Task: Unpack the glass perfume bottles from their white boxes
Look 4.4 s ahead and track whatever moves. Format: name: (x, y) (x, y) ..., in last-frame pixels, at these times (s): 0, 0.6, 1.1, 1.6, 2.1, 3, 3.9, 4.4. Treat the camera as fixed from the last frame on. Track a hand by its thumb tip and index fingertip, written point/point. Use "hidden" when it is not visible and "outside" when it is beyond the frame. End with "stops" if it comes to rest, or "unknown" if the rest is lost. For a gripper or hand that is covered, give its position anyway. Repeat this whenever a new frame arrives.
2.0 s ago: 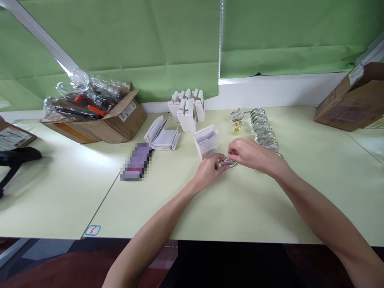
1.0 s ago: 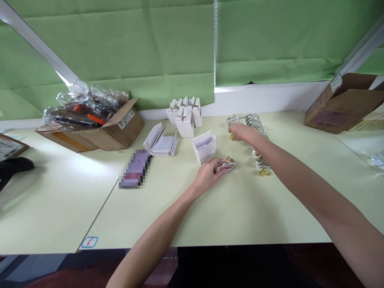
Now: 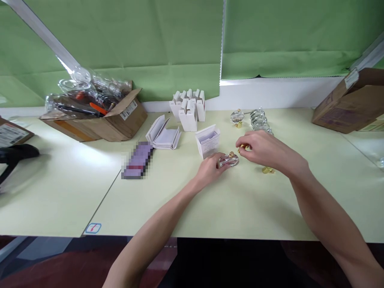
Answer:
gold bottle cap: (244, 148) (245, 157) (245, 165) (245, 165) (245, 165) (245, 165) (234, 150) (230, 152)
right hand: (240, 149)/(238, 153) (249, 162)/(247, 165) (233, 155)/(234, 153) (232, 156)/(233, 163) (231, 157)/(234, 160) (236, 154)/(251, 160) (233, 152)/(236, 159) (230, 154)/(236, 163)

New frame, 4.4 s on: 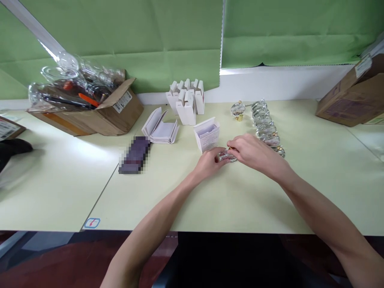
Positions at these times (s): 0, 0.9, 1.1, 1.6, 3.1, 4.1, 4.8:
glass perfume bottle: (228, 156) (229, 157) (232, 153) (217, 123) (210, 132) hidden hidden
gold bottle cap: (230, 147) (233, 151) (238, 147) (237, 118) (215, 125) hidden hidden
white perfume box with red picture: (207, 135) (207, 136) (208, 136) (214, 141) stops
left hand: (230, 160)/(229, 155) (216, 147)/(208, 145) (208, 139)/(198, 130) (210, 144)/(211, 139) (210, 143)/(205, 133) stops
right hand: (231, 149)/(236, 158) (229, 157)/(232, 156) (232, 153)/(234, 151) (225, 129)/(224, 121) (215, 136)/(216, 137) (212, 135)/(215, 140) (211, 136)/(214, 141)

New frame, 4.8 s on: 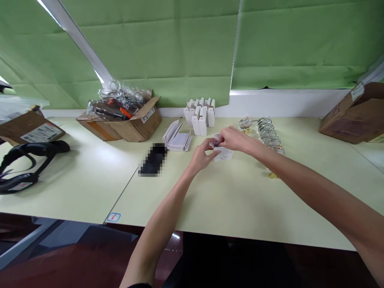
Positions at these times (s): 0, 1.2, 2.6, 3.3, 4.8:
white perfume box with red picture: (223, 150) (223, 148) (224, 151) (220, 146) (225, 121)
left hand: (221, 151)/(218, 143) (219, 143)/(214, 136) (221, 145)/(223, 143) (225, 151)/(218, 142) (226, 124)/(222, 119)
right hand: (222, 145)/(224, 150) (231, 141)/(230, 132) (230, 143)/(225, 140) (227, 156)/(228, 142) (227, 160)/(224, 163)

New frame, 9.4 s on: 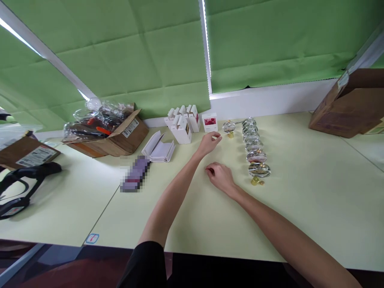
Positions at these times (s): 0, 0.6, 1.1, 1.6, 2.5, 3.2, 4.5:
white perfume box with yellow picture: (182, 134) (182, 134) (181, 133) (182, 133) (205, 153) (214, 172) (214, 173)
white folded cardboard insert: (161, 150) (161, 150) (161, 150) (161, 150) (161, 150) (161, 150) (155, 145)
left hand: (220, 138)/(221, 137) (211, 132)/(212, 131) (182, 123)/(174, 120) (185, 127)/(182, 127) (198, 145)/(195, 148) (201, 168)/(203, 167) (141, 145)/(145, 143)
right hand: (208, 170)/(205, 171) (208, 169)/(205, 171) (209, 170)/(205, 172) (209, 170)/(205, 172) (213, 160)/(215, 148) (218, 170)/(229, 178) (217, 171)/(225, 174)

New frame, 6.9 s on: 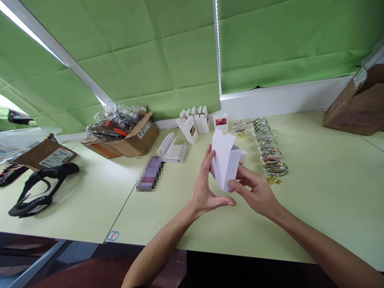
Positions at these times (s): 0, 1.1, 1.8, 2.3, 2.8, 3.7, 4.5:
white perfume box with yellow picture: (242, 158) (242, 158) (242, 158) (237, 168) (235, 169) (236, 182) hidden
white folded cardboard insert: (226, 162) (237, 166) (281, 130) (283, 130) (270, 136) (258, 153) (222, 170)
left hand: (235, 206)/(214, 152) (245, 203)/(213, 161) (227, 159)/(222, 142) (231, 171)/(229, 168) (230, 177)/(232, 172) (220, 178)/(228, 156) (220, 195)/(224, 157)
right hand: (229, 183)/(221, 161) (222, 189)/(221, 181) (265, 145)/(264, 148) (267, 142)/(268, 146) (259, 148)/(263, 152) (261, 159)/(253, 155) (237, 184)/(229, 163)

